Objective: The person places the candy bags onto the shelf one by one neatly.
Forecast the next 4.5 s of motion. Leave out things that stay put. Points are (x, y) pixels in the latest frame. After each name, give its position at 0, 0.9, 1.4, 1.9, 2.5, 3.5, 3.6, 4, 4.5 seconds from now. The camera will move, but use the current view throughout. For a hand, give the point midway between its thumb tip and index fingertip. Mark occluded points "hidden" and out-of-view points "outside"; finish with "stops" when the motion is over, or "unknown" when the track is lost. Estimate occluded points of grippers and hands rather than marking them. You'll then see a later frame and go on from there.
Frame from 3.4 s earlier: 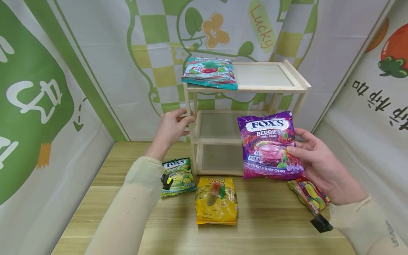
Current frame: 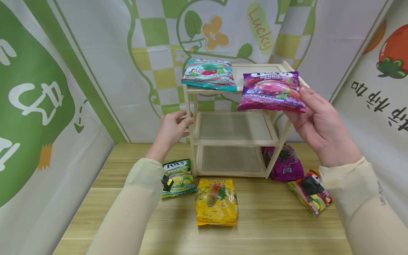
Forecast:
purple Fox's Berries candy bag: (272, 91) (271, 87) (271, 85) (272, 84) (270, 85) (264, 85) (263, 84) (262, 82) (263, 77)
right hand: (288, 85) (298, 87) (296, 91) (294, 91) (288, 95) (268, 96) (268, 96) (266, 91) (264, 88)

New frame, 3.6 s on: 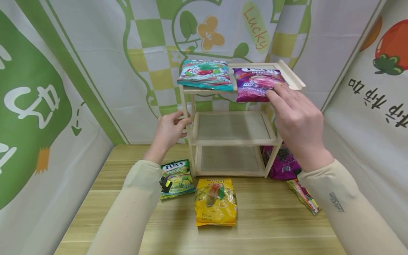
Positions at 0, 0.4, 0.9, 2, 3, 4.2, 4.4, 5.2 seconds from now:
purple Fox's Berries candy bag: (259, 84) (259, 81) (259, 77) stops
right hand: (264, 95) (262, 91) (260, 87) (259, 86) (276, 80) (272, 125) (271, 127) (271, 128)

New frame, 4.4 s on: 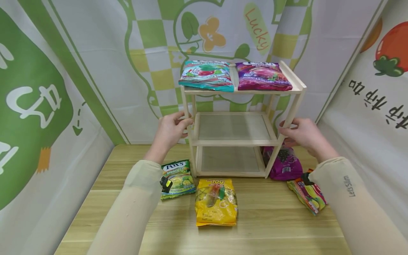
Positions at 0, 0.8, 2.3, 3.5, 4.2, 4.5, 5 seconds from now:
left hand: (184, 114) (186, 116) (179, 127) (165, 149) (163, 164) (162, 170) (161, 178)

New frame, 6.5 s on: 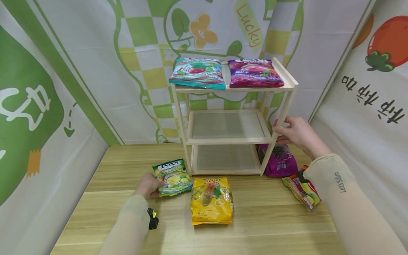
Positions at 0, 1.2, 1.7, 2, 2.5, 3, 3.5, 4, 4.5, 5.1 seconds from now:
green Fox's candy bag: (172, 178) (170, 178) (169, 177) (169, 178) (169, 177) (170, 177) (173, 178) (176, 179) (180, 180) (184, 178)
left hand: (157, 182) (156, 178) (156, 177) (156, 176) (157, 174) (157, 174) (160, 174) (164, 174) (167, 173) (170, 173)

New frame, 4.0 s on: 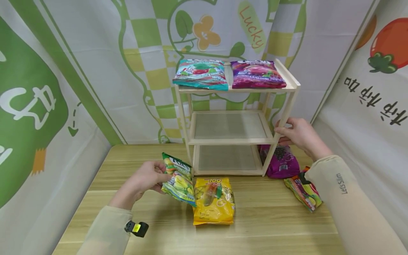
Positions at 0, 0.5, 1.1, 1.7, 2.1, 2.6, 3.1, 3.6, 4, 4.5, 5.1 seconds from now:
green Fox's candy bag: (178, 178) (182, 179) (186, 178) (190, 177) (194, 176) (197, 173) (202, 169) (205, 165) (208, 162) (209, 159) (209, 157)
left hand: (166, 173) (170, 173) (173, 173) (176, 172) (179, 170) (182, 167) (185, 164) (189, 160) (191, 157) (191, 153) (190, 151)

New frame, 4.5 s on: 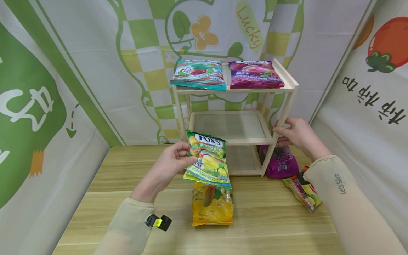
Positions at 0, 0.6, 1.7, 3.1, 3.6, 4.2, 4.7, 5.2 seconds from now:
green Fox's candy bag: (208, 159) (207, 158) (208, 154) (208, 146) (208, 142) stops
left hand: (190, 154) (189, 152) (190, 149) (185, 144) (185, 143) (188, 146) (195, 150) (198, 150)

